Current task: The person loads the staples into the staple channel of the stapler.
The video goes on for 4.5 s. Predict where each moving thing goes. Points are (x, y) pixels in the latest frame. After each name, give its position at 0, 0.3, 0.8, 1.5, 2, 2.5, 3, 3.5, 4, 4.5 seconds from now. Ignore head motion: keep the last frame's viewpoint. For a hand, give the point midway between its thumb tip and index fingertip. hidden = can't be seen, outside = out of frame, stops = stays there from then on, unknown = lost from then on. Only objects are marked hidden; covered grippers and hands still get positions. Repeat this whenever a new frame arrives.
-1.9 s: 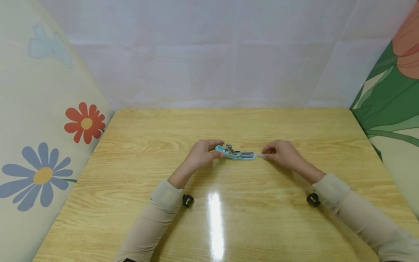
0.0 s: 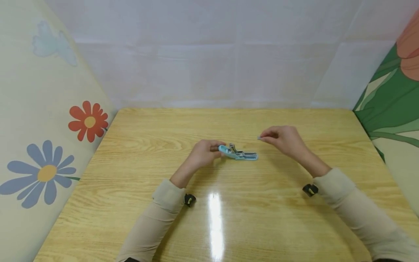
light blue stapler: (238, 154) (238, 154) (239, 154) (239, 154) (239, 154) (240, 153) (247, 152) stops
small silver strip of staples: (261, 138) (257, 138) (254, 148) (251, 154) (251, 154) hidden hidden hidden hidden hidden
left hand: (212, 149) (212, 149) (213, 149) (213, 149) (213, 149) (216, 146) (235, 148) (238, 154) (239, 151) (211, 140)
right hand: (246, 138) (243, 138) (238, 147) (237, 153) (238, 154) (240, 154) (241, 152) (242, 154) (243, 153) (259, 140)

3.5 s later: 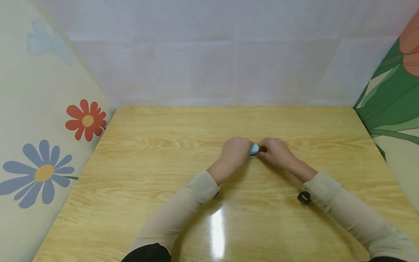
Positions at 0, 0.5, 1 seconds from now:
left hand: (238, 152) (238, 150) (211, 139)
right hand: (242, 152) (243, 152) (258, 138)

